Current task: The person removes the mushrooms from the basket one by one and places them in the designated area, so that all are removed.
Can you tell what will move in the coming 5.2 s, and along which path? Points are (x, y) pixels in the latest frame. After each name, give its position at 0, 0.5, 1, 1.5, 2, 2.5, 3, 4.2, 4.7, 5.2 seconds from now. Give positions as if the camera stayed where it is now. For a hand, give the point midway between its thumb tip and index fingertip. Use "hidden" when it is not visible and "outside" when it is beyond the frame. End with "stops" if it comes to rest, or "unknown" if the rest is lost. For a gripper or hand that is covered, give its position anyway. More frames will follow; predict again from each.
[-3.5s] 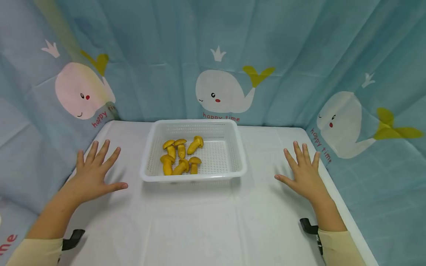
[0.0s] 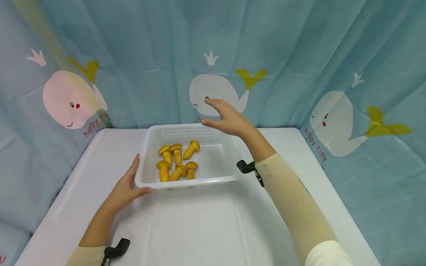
yellow toy mushroom: (192, 149) (192, 149) (192, 149) (192, 149) (192, 149) (191, 149) (193, 149) (192, 134) (203, 133) (217, 138)
right hand: (199, 111) (191, 116) (187, 128) (188, 136) (190, 143) (189, 144) (188, 142) (187, 124) (199, 123) (214, 128)

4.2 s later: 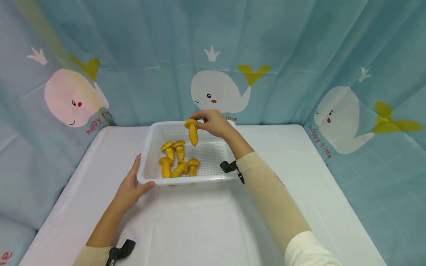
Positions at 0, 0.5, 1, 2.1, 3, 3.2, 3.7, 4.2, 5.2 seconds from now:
yellow toy mushroom: (192, 132) (204, 131) (217, 136) (244, 150) (255, 149) (254, 151) (252, 155) stops
right hand: (188, 121) (199, 121) (215, 126) (241, 140) (251, 140) (251, 141) (250, 145) stops

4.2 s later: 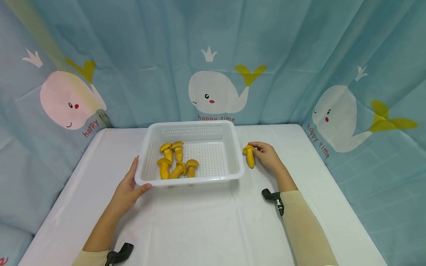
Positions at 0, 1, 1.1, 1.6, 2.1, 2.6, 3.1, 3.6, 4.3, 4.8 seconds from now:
right hand: (246, 147) (249, 145) (249, 144) (240, 127) (211, 122) (187, 133) (182, 143) (183, 151) (185, 162) (185, 166)

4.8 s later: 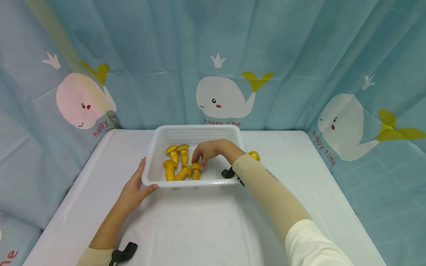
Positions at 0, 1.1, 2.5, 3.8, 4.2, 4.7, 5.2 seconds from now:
yellow toy mushroom: (196, 171) (195, 164) (215, 144) (269, 154) (272, 157) (272, 160) (274, 163)
right hand: (191, 168) (188, 159) (209, 136) (264, 147) (267, 151) (268, 155) (269, 158)

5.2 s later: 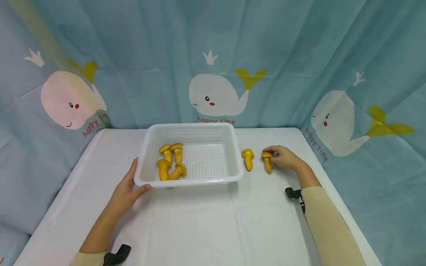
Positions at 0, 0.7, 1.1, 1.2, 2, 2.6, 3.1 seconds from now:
right hand: (263, 156) (261, 156) (261, 155) (261, 155) (265, 146) (241, 118) (206, 114)

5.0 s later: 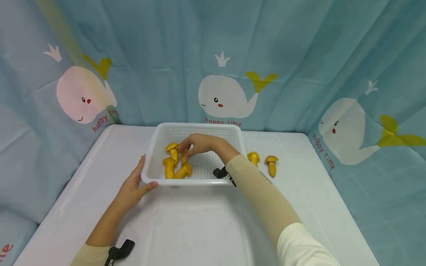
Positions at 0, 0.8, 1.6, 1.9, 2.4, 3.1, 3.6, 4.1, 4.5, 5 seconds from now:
yellow toy mushroom: (184, 171) (183, 170) (190, 154) (194, 146) (211, 139) (246, 137) (269, 144) (283, 153) (290, 156) (290, 160)
right hand: (176, 156) (179, 167) (178, 148) (184, 137) (203, 128) (241, 127) (265, 135) (281, 144) (286, 147) (286, 150)

